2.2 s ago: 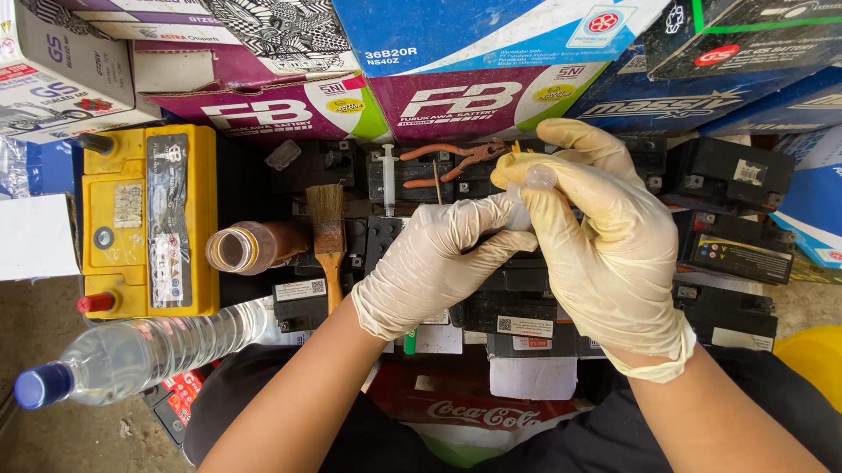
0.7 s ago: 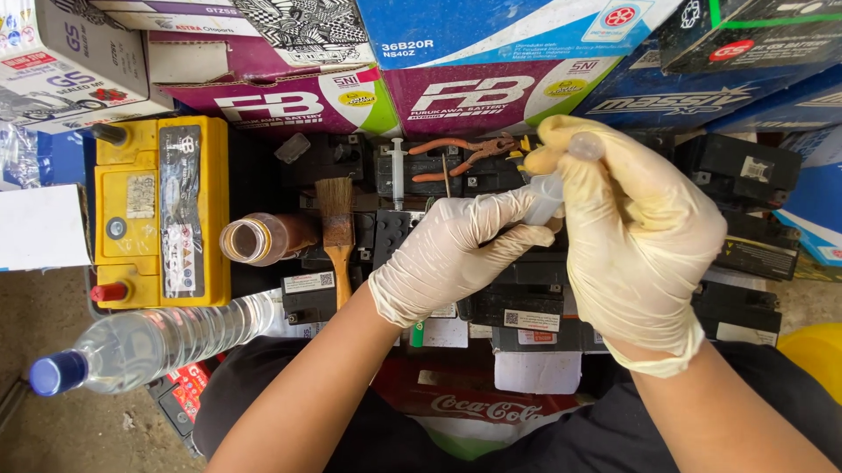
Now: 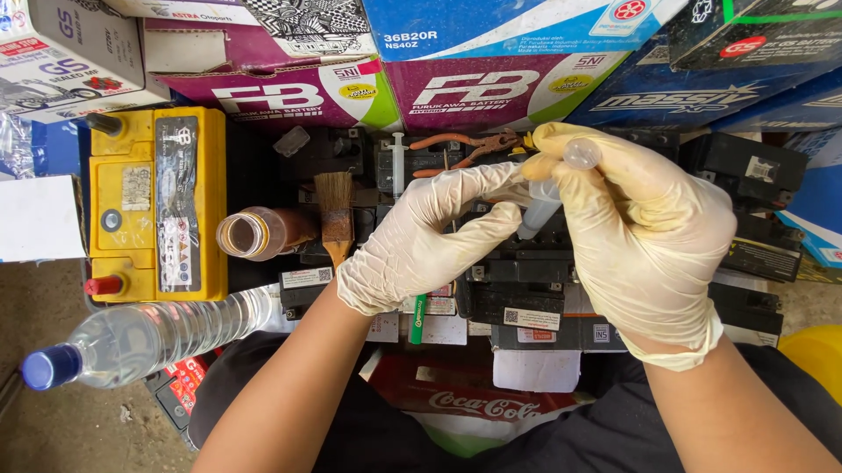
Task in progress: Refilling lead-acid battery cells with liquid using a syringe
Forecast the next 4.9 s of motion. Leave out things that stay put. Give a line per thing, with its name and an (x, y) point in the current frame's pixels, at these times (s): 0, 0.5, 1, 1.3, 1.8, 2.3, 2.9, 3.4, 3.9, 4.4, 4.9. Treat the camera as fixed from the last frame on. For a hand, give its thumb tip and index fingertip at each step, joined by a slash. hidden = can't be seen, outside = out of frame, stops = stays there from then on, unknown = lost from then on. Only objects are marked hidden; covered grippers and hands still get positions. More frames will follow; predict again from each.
large clear syringe with green-hub needle: (550, 194) (579, 197) (647, 185) (702, 172) (490, 286) (337, 312) (322, 302) (311, 286) (314, 278) (445, 218) (641, 205)
left hand: (516, 213)/(543, 174) (499, 198)/(525, 169) (458, 171)/(490, 150) (416, 199)/(443, 190) (394, 306)/(454, 254) (285, 285)/(317, 281) (276, 267)/(308, 272) (269, 259)/(311, 256) (273, 262)/(311, 258) (396, 294)/(425, 260) (418, 245)/(455, 236)
right hand: (566, 156)/(558, 138) (619, 153)/(592, 145) (757, 124)/(712, 115) outside (630, 299)/(648, 264) (390, 380)/(387, 250) (361, 351)/(357, 279) (346, 328)/(339, 261) (380, 300)/(358, 271) (506, 240)/(502, 186) (685, 179)/(672, 123)

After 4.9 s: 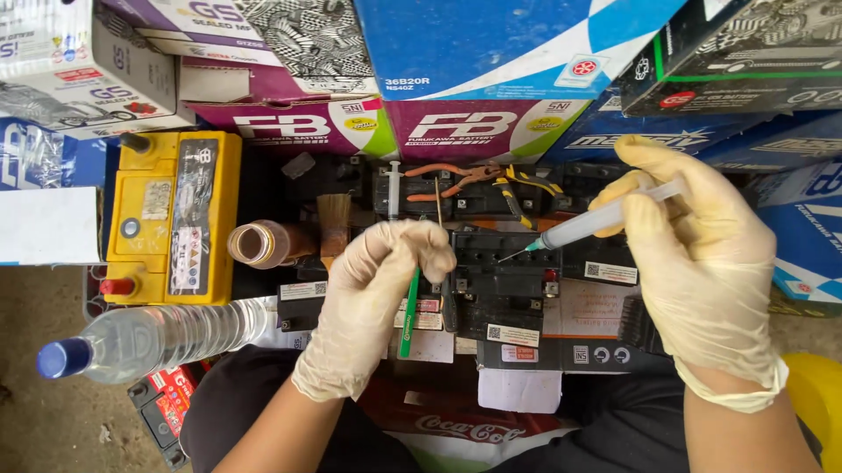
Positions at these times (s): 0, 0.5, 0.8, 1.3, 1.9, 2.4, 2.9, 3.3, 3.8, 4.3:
large clear syringe with green-hub needle: (599, 219) (581, 210) (545, 205) (523, 215) (524, 221) (504, 245) (501, 234) (500, 221) stops
left hand: (410, 245)/(443, 241) (457, 199)/(475, 198) (514, 239)/(526, 188) (512, 250)/(520, 219) (514, 257)/(524, 222) (509, 257)/(521, 231) (508, 261)/(516, 226) (509, 253)/(522, 229) (511, 255)/(524, 225) (511, 250)/(520, 234)
right hand: (632, 198)/(620, 154) (604, 192)/(601, 145) (547, 203)/(552, 152) (528, 203)/(508, 194) (527, 219)/(514, 206) (501, 239)/(483, 226) (504, 230)/(487, 213) (502, 209)/(488, 197) (510, 205)/(500, 182) (501, 197)/(495, 191)

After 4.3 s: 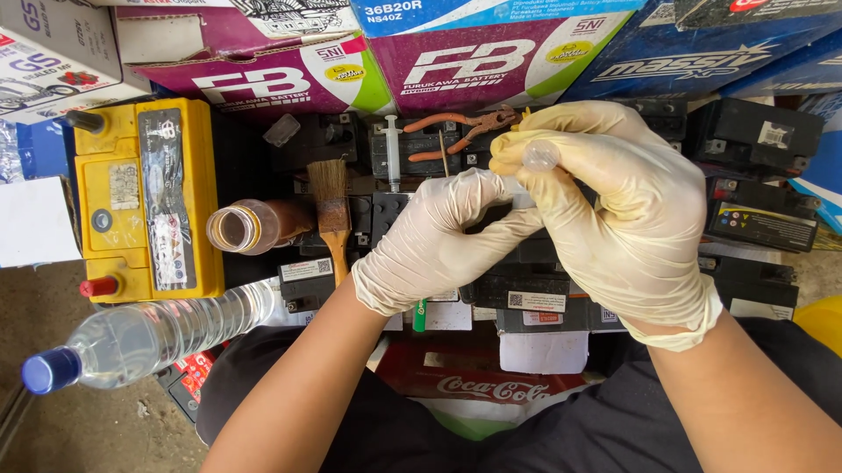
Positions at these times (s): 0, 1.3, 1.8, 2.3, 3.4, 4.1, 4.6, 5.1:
left hand: (538, 217)/(548, 196) (501, 197)/(520, 158) (499, 196)/(523, 160) (512, 206)/(525, 192) (528, 209)/(544, 185) (530, 204)/(543, 183) (530, 198)/(551, 162) (533, 202)/(555, 166)
right hand: (527, 155)/(517, 147) (533, 157)/(525, 155) (534, 164)/(530, 157) (534, 156)/(526, 153) (534, 157)/(521, 149) (539, 144)/(529, 141) (535, 143)/(519, 144) (544, 154)/(537, 145)

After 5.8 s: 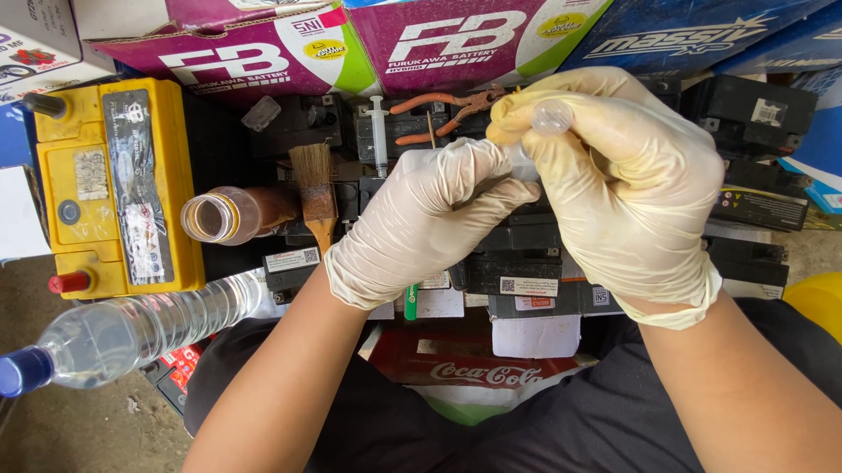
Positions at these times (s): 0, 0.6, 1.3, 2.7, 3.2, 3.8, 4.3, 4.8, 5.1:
large clear syringe with green-hub needle: (530, 150) (535, 145) (536, 139) (537, 141) (536, 143) (691, 140) (464, 265) (307, 296) (278, 289)
left hand: (526, 191)/(542, 160) (534, 194)/(549, 147) (528, 197)/(542, 151) (531, 197)/(549, 160) (530, 196)/(549, 155) (466, 279)/(492, 280) (348, 273)/(406, 224) (257, 256)/(300, 253) (242, 243)/(286, 243)
right hand: (528, 123)/(519, 122) (547, 90)/(531, 78) (543, 91)/(536, 62) (546, 94)/(537, 74) (543, 95)/(536, 72) outside/(833, 25) (582, 272)/(584, 222) (344, 379)/(321, 258) (287, 357)/(279, 268)

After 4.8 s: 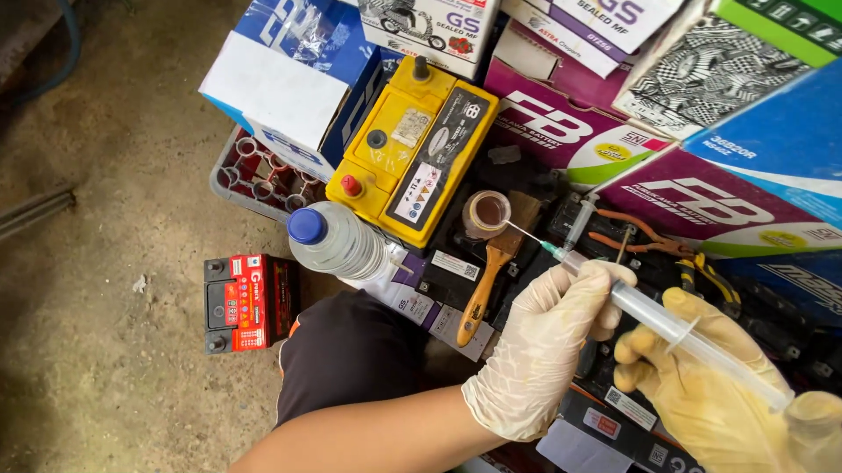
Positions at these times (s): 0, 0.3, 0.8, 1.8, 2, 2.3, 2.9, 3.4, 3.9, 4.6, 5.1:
large clear syringe with green-hub needle: (658, 319) (631, 301) (624, 295) (598, 284) (600, 284) (599, 285) (591, 281) (582, 275) (619, 281) outside outside
left hand: (599, 267)/(634, 284) (578, 250)/(612, 270) (567, 241)/(602, 262) (557, 243)/(594, 263) (559, 248)/(594, 265) (556, 247)/(593, 265) (559, 248)/(595, 266) (554, 243)/(588, 267) (579, 248)/(596, 290) (737, 294)/(754, 305) (731, 272)/(746, 290)
right hand: (816, 397)/(672, 300) (773, 361)/(650, 290) (751, 356)/(621, 283) (680, 323)/(614, 279) (692, 324)/(619, 277) (688, 320)/(610, 277) (668, 323)/(624, 281) (646, 303)/(607, 277) (612, 307)/(631, 272) outside outside

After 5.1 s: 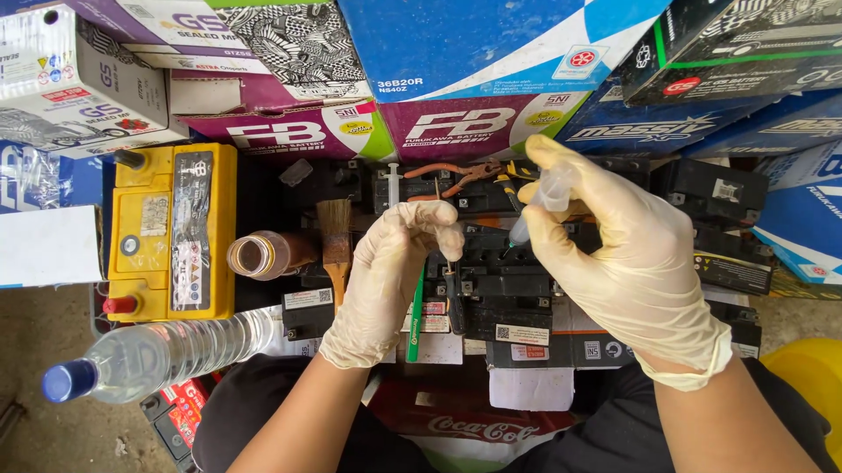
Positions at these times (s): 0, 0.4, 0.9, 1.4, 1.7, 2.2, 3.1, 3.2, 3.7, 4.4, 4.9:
large clear syringe with green-hub needle: (541, 208) (489, 221) (486, 217) (479, 232) (481, 237) (489, 229) (505, 211) (506, 212) (513, 212) stops
left hand: (393, 223)/(452, 216) (506, 256)/(508, 208) (505, 249)/(517, 211) (496, 259)/(504, 222) (497, 261)/(504, 227) (502, 259)/(512, 221) (515, 251)/(528, 220) (516, 250)/(523, 233) (520, 253)/(533, 220) stops
right hand: (541, 202)/(540, 197) (476, 227)/(488, 180) (492, 213)/(473, 193) (481, 231)/(475, 217) (483, 236)/(473, 220) (493, 224)/(479, 209) (508, 193)/(499, 176) (512, 194)/(504, 174) (511, 193)/(508, 179) stops

